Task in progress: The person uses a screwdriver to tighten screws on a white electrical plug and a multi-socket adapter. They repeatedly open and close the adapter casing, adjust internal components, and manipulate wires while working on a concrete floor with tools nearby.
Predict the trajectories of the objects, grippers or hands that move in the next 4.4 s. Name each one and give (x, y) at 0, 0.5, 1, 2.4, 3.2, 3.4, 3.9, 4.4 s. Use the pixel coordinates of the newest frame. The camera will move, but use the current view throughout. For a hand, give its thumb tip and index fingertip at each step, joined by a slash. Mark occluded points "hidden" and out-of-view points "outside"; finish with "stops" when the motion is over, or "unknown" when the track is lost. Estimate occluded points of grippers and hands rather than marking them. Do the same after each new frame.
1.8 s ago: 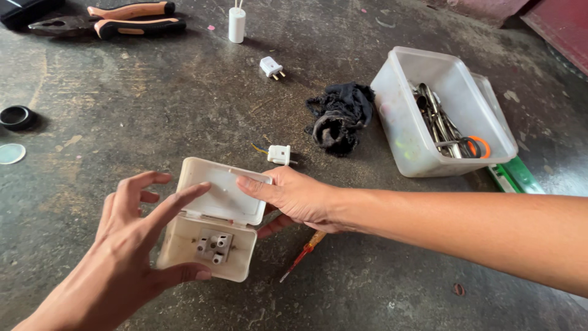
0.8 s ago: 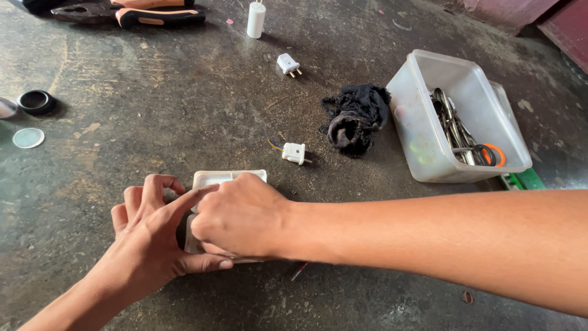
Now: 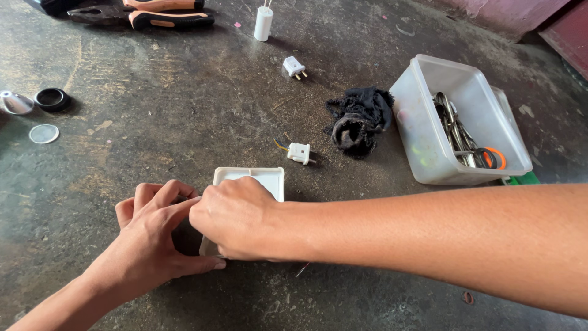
white hinged socket box: (246, 188) (234, 204) (216, 194) (217, 200) (220, 213) (225, 220) (226, 215) (318, 90)
left hand: (220, 269)/(217, 205) (214, 259)/(217, 195) (209, 261)/(211, 197) (194, 188)/(201, 171) (205, 194)/(195, 191) (204, 199)/(189, 205) (181, 195)/(173, 205) (228, 165)/(214, 162)
right hand: (226, 240)/(225, 225) (261, 193)/(260, 189) (222, 238)/(229, 223) (233, 174)/(225, 174) (228, 193)/(221, 189) (230, 201)/(217, 192) (229, 169)/(217, 187) (352, 40)/(328, 54)

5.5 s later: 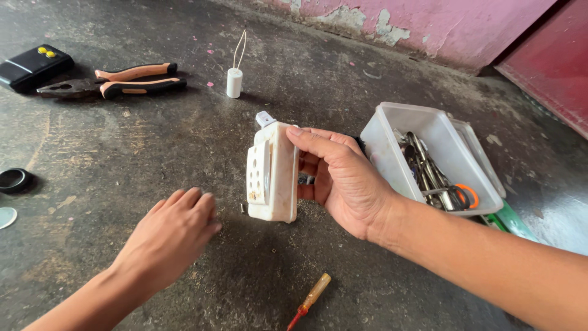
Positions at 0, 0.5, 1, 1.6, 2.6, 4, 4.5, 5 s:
white hinged socket box: (274, 172) (276, 185) (285, 178) (283, 170) (281, 189) (220, 217) (191, 235) (181, 258)
left hand: (217, 224)/(206, 214) (199, 263)/(174, 241) (208, 278)/(186, 228) (273, 255)/(221, 169) (215, 223)/(159, 163) (189, 209)/(198, 176) (113, 242)/(160, 217) (138, 256)/(183, 227)
right hand: (297, 129)/(277, 140) (297, 138)/(279, 151) (307, 137)/(290, 146) (303, 129)/(286, 140) (292, 157)/(275, 163) (225, 189)/(204, 187) (217, 224)/(196, 205) (194, 273)/(194, 253)

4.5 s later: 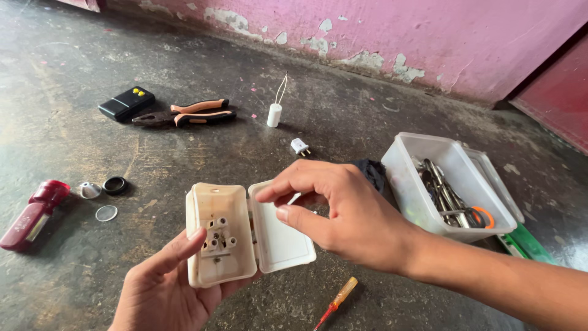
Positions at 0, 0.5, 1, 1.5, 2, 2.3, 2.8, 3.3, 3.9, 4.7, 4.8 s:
white hinged socket box: (246, 232) (244, 245) (262, 233) (278, 255) (260, 232) (258, 228) (256, 224) (273, 195) (277, 199) (269, 228) (270, 231)
left hand: (195, 231)/(221, 217) (211, 242)/(236, 228) (281, 263)/(244, 221) (272, 263)/(261, 229) (236, 236)/(245, 231) (231, 235)/(250, 230) (232, 221)/(251, 226) (232, 223)/(245, 196) (223, 218)/(249, 207) (240, 238)/(241, 227) (246, 236)/(241, 231)
right hand: (281, 212)/(264, 200) (263, 248)/(260, 236) (284, 231)/(275, 230) (277, 227)/(271, 239) (267, 273)/(267, 236) (267, 268)/(261, 229) (264, 254)/(268, 233) (278, 267)/(280, 242) (281, 258)/(285, 241) (312, 205)/(297, 186) (311, 205)/(294, 182)

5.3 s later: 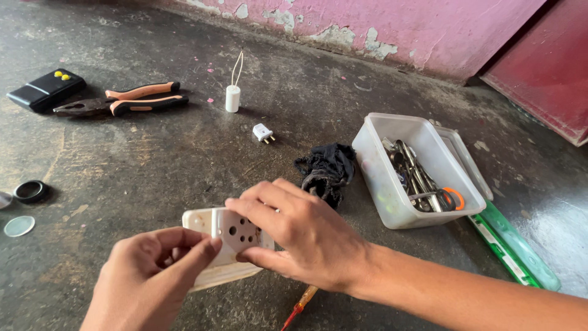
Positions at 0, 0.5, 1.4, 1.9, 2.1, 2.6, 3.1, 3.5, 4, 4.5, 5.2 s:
white hinged socket box: (228, 243) (224, 249) (219, 249) (209, 251) (215, 212) (212, 219) (209, 222) (212, 235) (220, 243) (211, 234) (225, 244)
red and amber screwdriver: (300, 306) (300, 306) (300, 306) (300, 306) (300, 306) (300, 306) (300, 306) (300, 306) (300, 306) (300, 306) (280, 317)
left hand: (209, 245)/(203, 253) (244, 276)/(216, 202) (226, 278)/(215, 212) (163, 184)/(176, 185) (143, 184)/(173, 203) (244, 254)/(238, 234) (216, 252)/(206, 244) (214, 248)/(215, 232) (220, 243)/(223, 230) (211, 237)/(223, 222) (176, 236)/(203, 223)
right hand: (245, 264)/(230, 205) (255, 264)/(249, 214) (255, 267)/(236, 208) (253, 231)/(230, 222) (263, 215)/(242, 237) (255, 210)/(240, 237) (245, 218)/(270, 191) (242, 278)/(221, 217) (252, 278)/(225, 227) (230, 268)/(218, 224) (287, 319)/(285, 309)

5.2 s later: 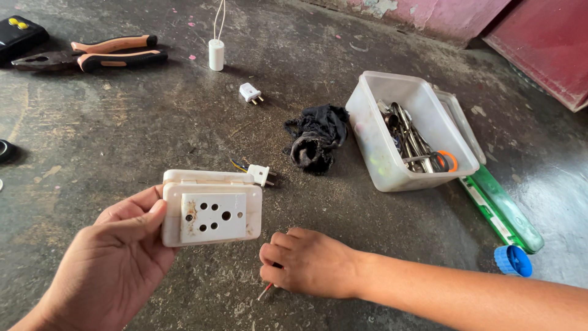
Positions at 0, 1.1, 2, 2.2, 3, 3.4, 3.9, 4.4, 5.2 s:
white hinged socket box: (213, 210) (201, 198) (194, 195) (195, 195) (171, 181) (170, 170) (165, 171) (164, 174) (191, 144)
red and amber screwdriver: (272, 281) (235, 203) (219, 195) (221, 194) (206, 183) (208, 171) (198, 169) (180, 167) (239, 136)
left hand: (159, 200)/(189, 188) (161, 186)/(184, 172) (157, 182)/(182, 172) (158, 181)/(184, 173) (150, 165)/(174, 157) (148, 148)/(174, 152) (144, 156)/(164, 155) (150, 157)/(168, 159) (169, 223)/(197, 200)
right hand: (280, 283)/(278, 274) (259, 223)/(227, 196) (255, 214)/(224, 184) (254, 212)/(224, 182) (220, 192)/(203, 178) (222, 186)/(207, 174) (212, 181)/(199, 164) (206, 198)/(186, 186) (238, 162)/(248, 167)

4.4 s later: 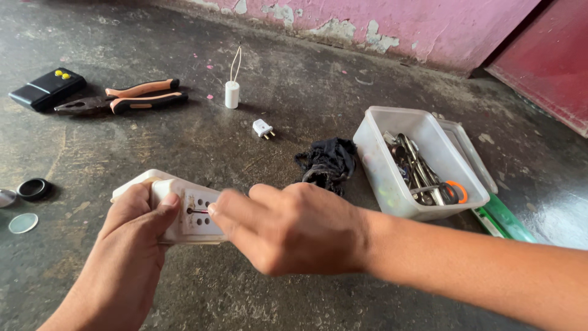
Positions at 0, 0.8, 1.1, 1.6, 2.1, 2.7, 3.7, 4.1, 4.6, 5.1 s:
white hinged socket box: (184, 208) (209, 181) (241, 227) (231, 246) (228, 254) (229, 258) (237, 245) (149, 218) (145, 218) (151, 220)
red and amber screwdriver: (206, 211) (255, 179) (263, 188) (257, 201) (261, 210) (265, 216) (265, 210) (251, 215) (236, 230) (238, 233)
left hand: (172, 192)/(187, 193) (187, 254)/(213, 232) (212, 267)/(194, 268) (203, 296)/(184, 240) (168, 252)/(186, 241) (195, 273)/(184, 253) (212, 248)/(205, 237) (161, 236)/(190, 206) (151, 237)/(182, 207) (159, 236)/(193, 215)
right hand: (223, 232)/(205, 221) (252, 199)/(260, 200) (251, 223)/(264, 218) (256, 252)/(255, 235) (254, 258)/(254, 241) (253, 261)/(250, 239) (246, 246)/(255, 227) (265, 226)/(254, 221) (254, 248)/(243, 228) (257, 248)/(246, 230)

